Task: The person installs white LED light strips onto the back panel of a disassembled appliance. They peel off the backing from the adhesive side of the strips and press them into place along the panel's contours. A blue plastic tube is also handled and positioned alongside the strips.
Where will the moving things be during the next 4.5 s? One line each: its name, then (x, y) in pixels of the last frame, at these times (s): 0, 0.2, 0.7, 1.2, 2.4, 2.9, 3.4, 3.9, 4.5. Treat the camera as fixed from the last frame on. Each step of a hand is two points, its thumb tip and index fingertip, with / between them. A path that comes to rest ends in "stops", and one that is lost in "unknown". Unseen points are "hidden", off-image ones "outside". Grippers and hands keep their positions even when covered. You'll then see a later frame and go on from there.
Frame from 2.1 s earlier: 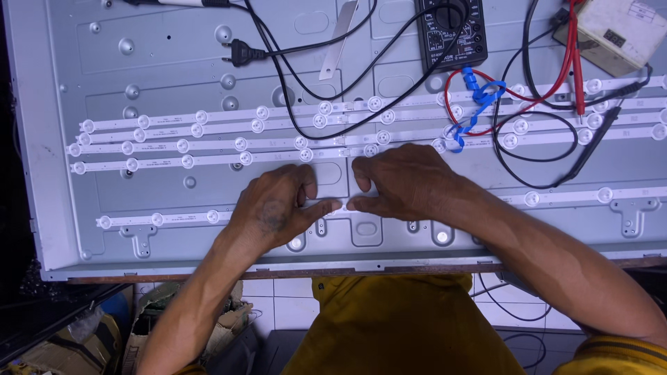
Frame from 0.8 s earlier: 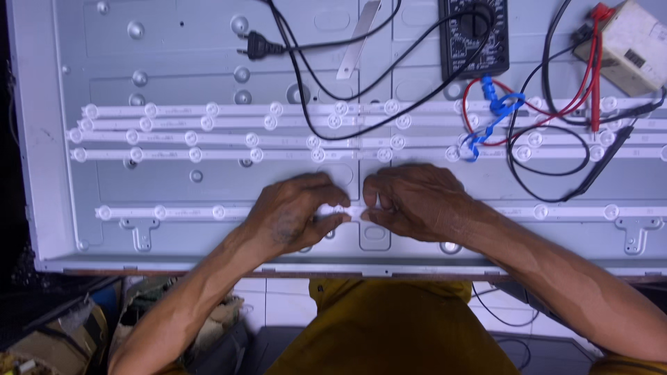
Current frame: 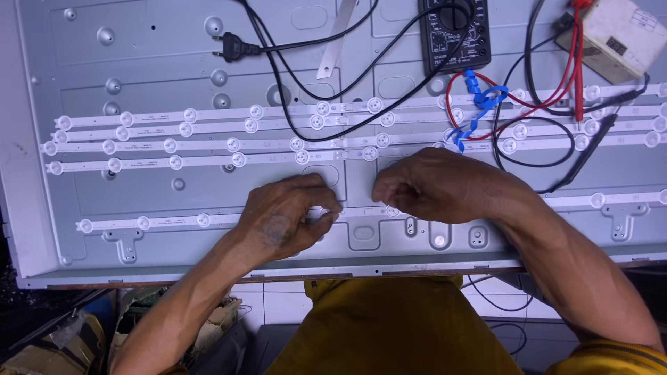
left hand: (329, 216)/(337, 217) (331, 219)/(339, 225) (330, 217)/(338, 220) (328, 211)/(336, 197) (338, 213)/(332, 193) (338, 212)/(332, 203) (312, 219)/(313, 214) (298, 223)/(297, 218) (286, 229)/(277, 222)
right hand: (395, 197)/(383, 207) (395, 206)/(383, 212) (387, 211)/(384, 210) (363, 206)/(374, 204) (387, 203)/(392, 200) (405, 199)/(394, 195) (367, 221)/(361, 220) (356, 241)/(347, 228) (364, 238)/(350, 219)

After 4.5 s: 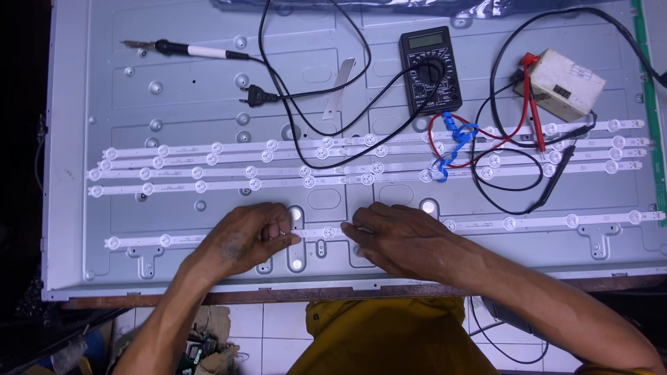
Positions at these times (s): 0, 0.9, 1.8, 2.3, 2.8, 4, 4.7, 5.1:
metal cutter blade: (339, 89) (339, 89) (339, 99) (368, 176) (363, 220) (373, 229) (377, 235) (373, 241)
left hand: (292, 243)/(285, 236) (315, 240)/(321, 231) (343, 229)/(334, 224) (330, 228)/(334, 224) (330, 227)/(336, 226) stops
right hand: (362, 250)/(350, 235) (382, 221)/(370, 213) (346, 92)/(336, 90) (362, 185)/(348, 162) (368, 225)/(341, 206) (363, 234)/(342, 230) (364, 237)/(344, 232) (364, 247)/(346, 239)

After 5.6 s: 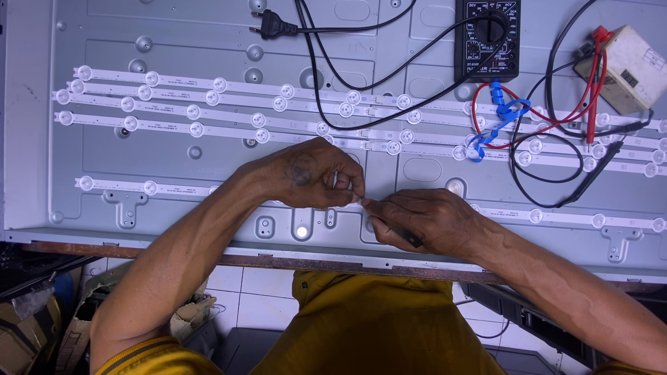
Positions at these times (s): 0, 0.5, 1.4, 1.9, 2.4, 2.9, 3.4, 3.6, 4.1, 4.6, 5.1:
metal cutter blade: (396, 226) (388, 230) (393, 222) (402, 213) (404, 212) (404, 217) (404, 225) (404, 226) (396, 232) (392, 221) (388, 173)
right hand: (381, 223)/(368, 213) (373, 226)/(366, 217) (380, 221)/(366, 217) (382, 212)/(362, 214) (385, 211)/(366, 205) (384, 212)/(364, 211) (380, 217)/(365, 215) (380, 215)/(364, 212) (379, 223)/(370, 217) (382, 209)/(368, 207) (380, 198)/(375, 184)

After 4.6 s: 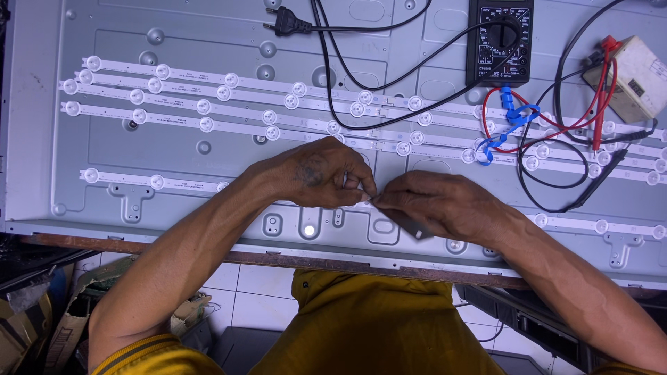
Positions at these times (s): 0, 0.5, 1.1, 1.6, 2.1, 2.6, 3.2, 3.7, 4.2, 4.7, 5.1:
metal cutter blade: (402, 220) (398, 173) (393, 173) (397, 169) (388, 176) (388, 183) (383, 185) (383, 185) (382, 184) (377, 194) (386, 196)
left hand: (360, 194)/(368, 197) (355, 194)/(360, 196) (356, 196)/(360, 195) (355, 196)/(359, 196) (352, 197)/(358, 196) (349, 201)/(360, 194) stops
right hand: (393, 208)/(378, 205) (389, 198)/(385, 183) (381, 200)/(381, 175) (388, 196)/(384, 176) (386, 196)/(377, 188) (386, 201)/(372, 171) (377, 200)/(374, 194) (378, 200)/(380, 196) (381, 202)/(385, 202) (379, 207)/(377, 205) (382, 205)/(369, 206)

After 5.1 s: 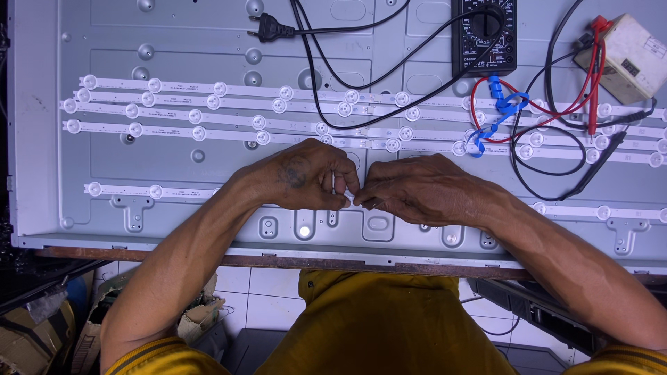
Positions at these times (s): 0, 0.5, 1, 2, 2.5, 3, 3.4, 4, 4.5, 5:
white LED strip: (371, 204) (377, 201) (379, 202) (379, 202) (379, 202) (379, 202) (379, 204) (386, 201) (355, 206) (351, 205)
metal cutter blade: (377, 194) (400, 166) (408, 157) (414, 167) (422, 174) (419, 191) (409, 190) (427, 184) (443, 212) (420, 207)
left hand: (343, 205)/(351, 196) (353, 201)/(356, 196) (354, 196)/(358, 193) (357, 197)/(359, 193) (351, 199)/(356, 195) (350, 199)/(358, 193) (345, 208)/(353, 199) (365, 203)/(363, 199) (355, 197)/(375, 186) (351, 194)/(349, 191)
right hand: (373, 203)/(361, 205) (382, 182)/(398, 196) (388, 175)/(412, 193) (400, 177)/(389, 178) (396, 187)/(386, 181) (397, 200)/(377, 196) (386, 196)/(375, 194) (400, 190)/(395, 182) (427, 207)/(415, 204) (407, 204)/(399, 199)

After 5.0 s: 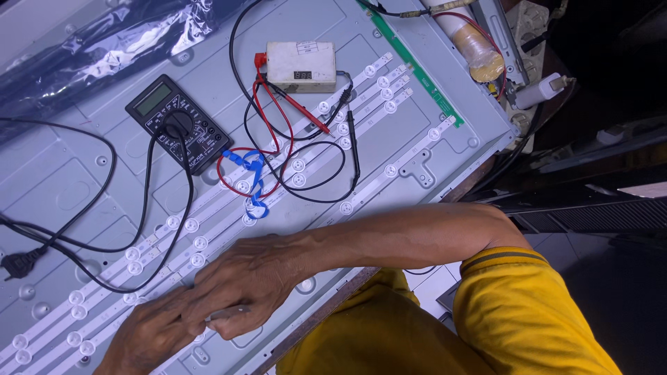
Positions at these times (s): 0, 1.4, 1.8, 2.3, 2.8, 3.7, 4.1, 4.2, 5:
white LED strip: (214, 324) (296, 239) (239, 296) (212, 320) (226, 308) stops
metal cutter blade: (226, 312) (410, 187) (318, 235) (238, 273) (243, 282) (242, 286) (242, 293) stops
left hand: (204, 317)/(205, 314) (437, 158)/(449, 119) (304, 289)/(303, 269) (200, 315)/(203, 314) (222, 306)/(223, 306) (222, 307)/(220, 308) (223, 306)/(222, 305) stops
right hand: (213, 321)/(192, 332) (383, 173)/(377, 184) (276, 245)/(273, 241) (219, 299)/(209, 302) (229, 301)/(218, 305) (231, 305)/(224, 307) (227, 307)/(230, 310) (226, 308)/(233, 310) (229, 310)/(219, 311)

